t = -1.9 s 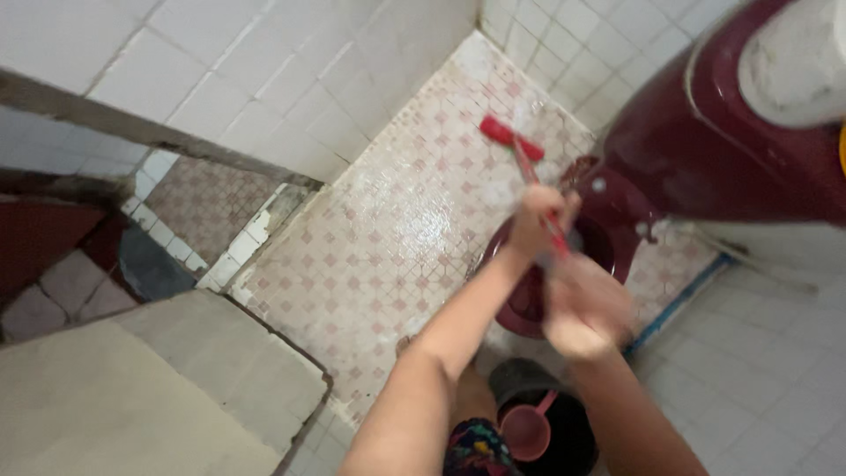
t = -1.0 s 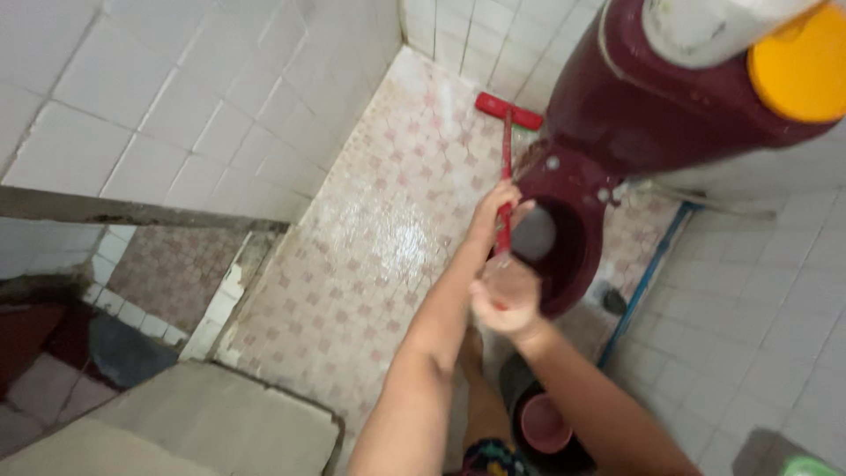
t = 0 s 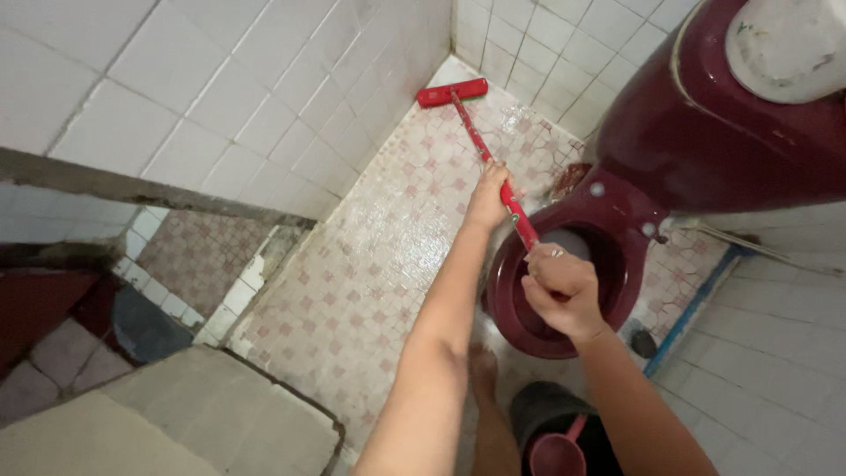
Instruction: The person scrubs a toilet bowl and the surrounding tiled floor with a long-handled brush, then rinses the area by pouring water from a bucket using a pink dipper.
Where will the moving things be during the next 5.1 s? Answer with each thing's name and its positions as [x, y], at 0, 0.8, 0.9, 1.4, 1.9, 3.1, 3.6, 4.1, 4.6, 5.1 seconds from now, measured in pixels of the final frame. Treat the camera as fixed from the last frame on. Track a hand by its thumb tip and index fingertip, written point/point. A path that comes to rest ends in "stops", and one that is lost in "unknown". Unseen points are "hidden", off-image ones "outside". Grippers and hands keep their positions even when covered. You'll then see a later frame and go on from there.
red long-handled scrub brush: [485, 156] [491, 153] [491, 145] [435, 276] [363, 255] [256, 284] [242, 295] [308, 259] [311, 286] [366, 218]
left hand: [525, 191]/[507, 189] [541, 174]/[525, 183] [537, 166]/[520, 174] [516, 270]/[500, 277] [444, 236]/[432, 227] [283, 249]/[294, 262] [314, 235]/[319, 248] [379, 220]/[372, 206] [345, 271]/[341, 263] [442, 191]/[435, 168]
right hand: [527, 284]/[545, 295] [552, 273]/[578, 285] [551, 257]/[570, 267] [637, 258]/[634, 268] [507, 184]/[526, 208] [243, 232]/[277, 239] [287, 206]/[325, 224] [406, 196]/[429, 211] [354, 240]/[369, 247] [514, 161]/[534, 177]

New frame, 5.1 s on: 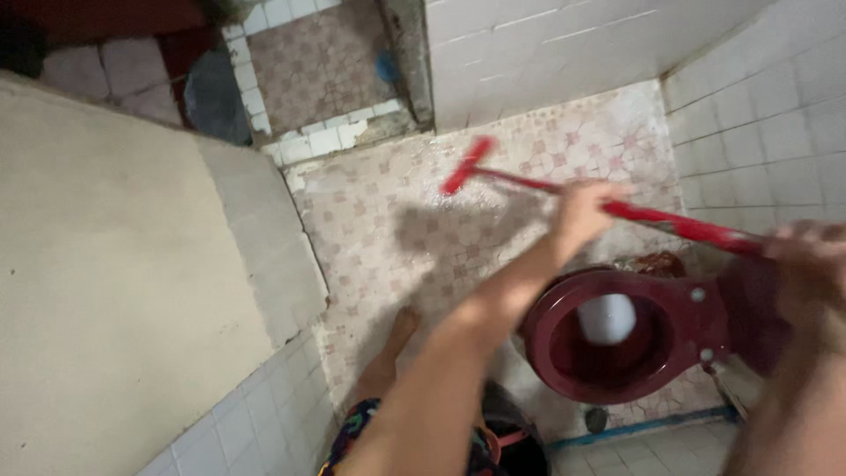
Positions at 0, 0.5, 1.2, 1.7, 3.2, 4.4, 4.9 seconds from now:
red long-handled scrub brush: [553, 189] [544, 208] [601, 212] [571, 239] [513, 248] [550, 262] [544, 249]
left hand: [614, 212]/[629, 191] [618, 224]/[608, 224] [685, 236]/[665, 231] [663, 254]/[639, 258] [579, 258]/[576, 251] [614, 263]/[611, 259] [609, 257]/[620, 238]
right hand: [792, 269]/[799, 296] [844, 273]/outside [818, 292]/[825, 321] [792, 299]/[823, 333] unknown

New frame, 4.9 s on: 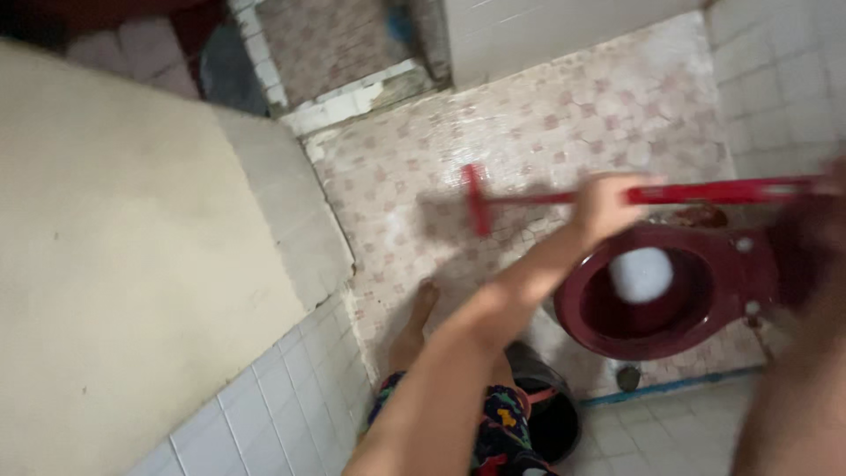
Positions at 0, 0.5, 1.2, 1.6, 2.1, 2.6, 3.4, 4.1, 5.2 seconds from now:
red long-handled scrub brush: [568, 198] [519, 199] [601, 165] [610, 178] [576, 234] [649, 247] [682, 254] [690, 232] [615, 216]
left hand: [639, 205]/[652, 183] [586, 201]/[588, 197] [695, 187]/[668, 182] [653, 217]/[619, 217] [560, 253]/[547, 262] [640, 280]/[612, 277] [662, 284]/[633, 284] [676, 285]/[650, 275] [672, 268]/[647, 265]

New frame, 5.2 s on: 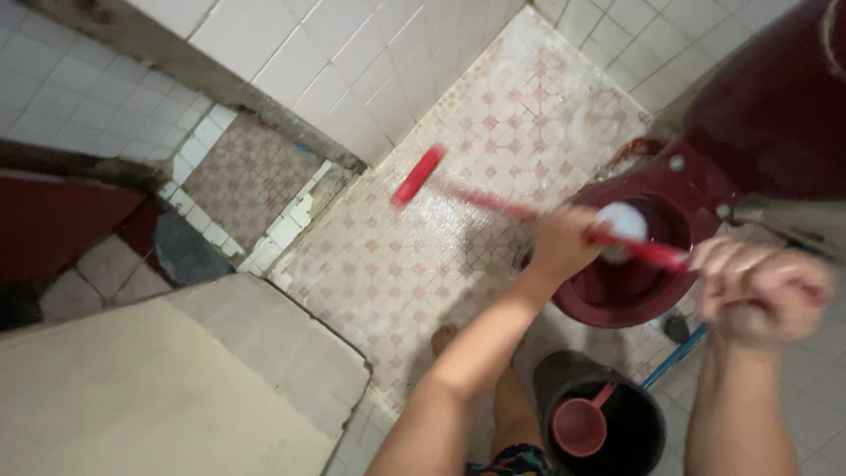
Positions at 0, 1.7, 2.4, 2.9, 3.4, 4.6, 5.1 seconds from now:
red long-handled scrub brush: [526, 214] [592, 201] [571, 251] [453, 318] [459, 270] [181, 315] [279, 377]
left hand: [604, 230]/[584, 238] [689, 210]/[668, 214] [674, 238]/[661, 239] [519, 297]/[515, 287] [533, 229]/[526, 236] [202, 226]/[204, 230] [284, 307]/[283, 312]

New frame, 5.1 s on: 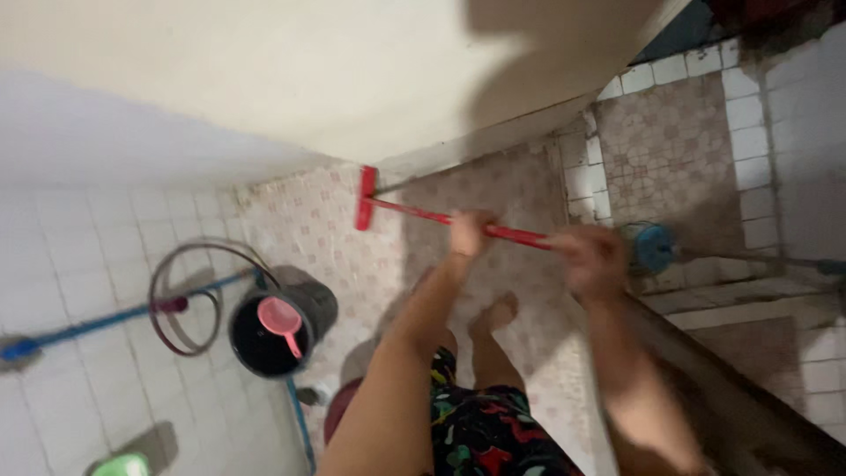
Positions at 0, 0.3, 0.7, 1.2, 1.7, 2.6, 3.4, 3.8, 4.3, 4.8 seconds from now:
red long-handled scrub brush: [446, 219] [517, 239] [384, 250] [390, 248] [376, 328] [396, 293] [334, 299] [253, 322] [254, 371] [211, 421]
left hand: [503, 229]/[500, 222] [585, 250]/[584, 239] [450, 258]/[444, 255] [458, 242]/[454, 236] [445, 303]/[441, 298] [459, 249]/[456, 250] [387, 243]/[380, 239] [298, 288]/[295, 283] [244, 360]/[252, 362] [199, 413]/[218, 411]
right hand: [581, 236]/[568, 240] [696, 259]/[678, 266] [491, 267]/[487, 276] [496, 265]/[493, 274] [462, 311]/[468, 319] [445, 250]/[455, 261] [327, 241]/[338, 252] [174, 338]/[185, 336] [96, 337]/[98, 343] [211, 291]/[212, 288]

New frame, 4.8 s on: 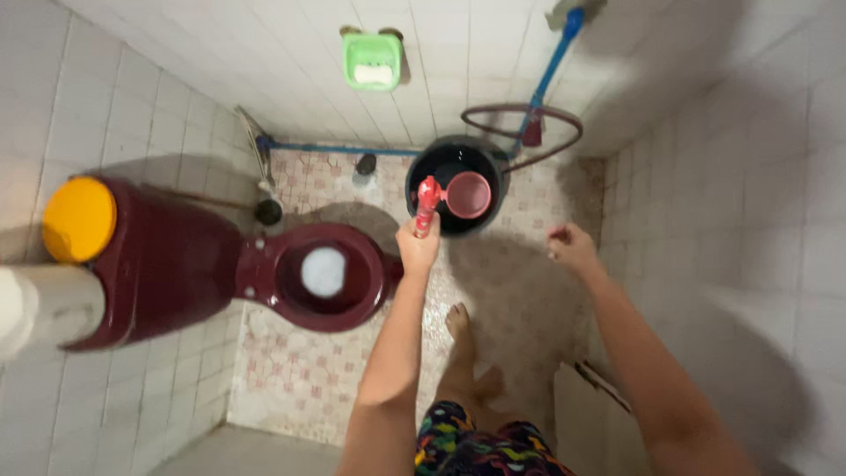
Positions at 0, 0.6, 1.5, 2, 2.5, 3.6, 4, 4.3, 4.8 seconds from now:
red long-handled scrub brush: [423, 222] [463, 170] [617, 110] [680, 89] [662, 80] [661, 124] [631, 145] stops
coiled maroon hose: [522, 107] [522, 107] [522, 107] [522, 107] [522, 107] [522, 107] [522, 107] [535, 114] [558, 90]
left hand: [436, 214]/[431, 230] [474, 159]/[468, 168] [637, 93]/[628, 90] [669, 124]/[663, 101] [548, 175]/[546, 167] [616, 150]/[616, 146] [538, 176]/[534, 172] [523, 195]/[519, 192] [541, 231]/[523, 245]
right hand: [551, 241]/[551, 236] [558, 175]/[568, 163] [652, 62]/[651, 52] [704, 36]/[739, 12] [661, 54]/[669, 64] [649, 110]/[686, 95] [568, 145]/[586, 125] [557, 149]/[563, 161] [565, 148]/[573, 169]

